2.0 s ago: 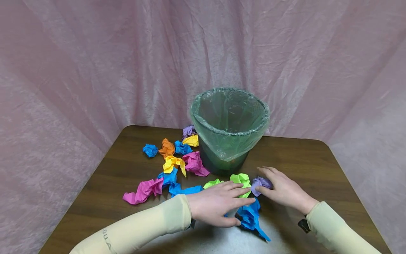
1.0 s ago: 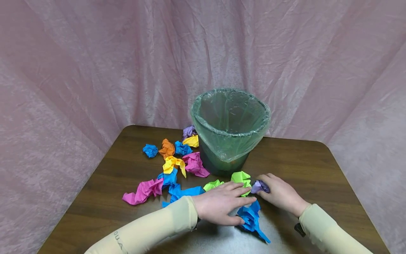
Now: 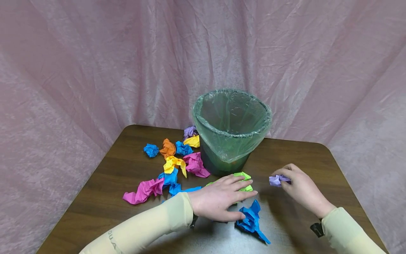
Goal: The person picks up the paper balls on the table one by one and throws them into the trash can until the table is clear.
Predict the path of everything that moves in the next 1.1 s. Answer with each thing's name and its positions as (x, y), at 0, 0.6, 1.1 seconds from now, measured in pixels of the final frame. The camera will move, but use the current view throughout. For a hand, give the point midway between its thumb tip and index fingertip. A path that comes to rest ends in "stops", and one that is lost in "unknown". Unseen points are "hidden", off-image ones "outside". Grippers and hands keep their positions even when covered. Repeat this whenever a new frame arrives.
purple paper ball: (278, 181) (302, 148) (287, 113)
left hand: (248, 204) (242, 195) (208, 155)
right hand: (274, 177) (300, 147) (285, 111)

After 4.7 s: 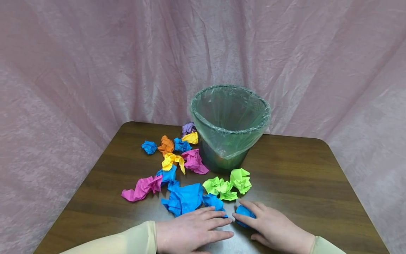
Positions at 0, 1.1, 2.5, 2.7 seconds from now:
blue paper ball with pointed tail: (245, 214) (261, 203) (285, 123) (278, 109)
left hand: (222, 243) (237, 231) (234, 163) (227, 145)
right hand: (239, 225) (259, 204) (280, 129) (271, 117)

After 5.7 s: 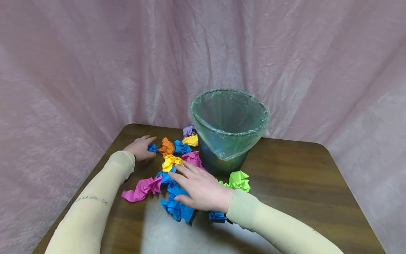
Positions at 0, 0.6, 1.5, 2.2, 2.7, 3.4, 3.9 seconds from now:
small blue paper ball: (153, 148) (154, 151) (148, 147) (167, 127) (188, 110) (217, 106) hidden
left hand: (155, 145) (156, 151) (149, 146) (171, 128) (192, 111) (220, 105) (220, 101)
right hand: (171, 187) (170, 188) (172, 187) (177, 185) (195, 182) (224, 177) (224, 182)

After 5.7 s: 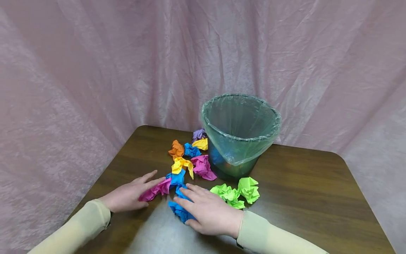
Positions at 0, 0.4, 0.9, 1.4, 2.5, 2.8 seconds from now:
elongated pink paper ball: (157, 190) (158, 190) (155, 191) (152, 190) (173, 141) (197, 123)
left hand: (156, 190) (155, 191) (152, 195) (144, 191) (167, 143) (189, 125)

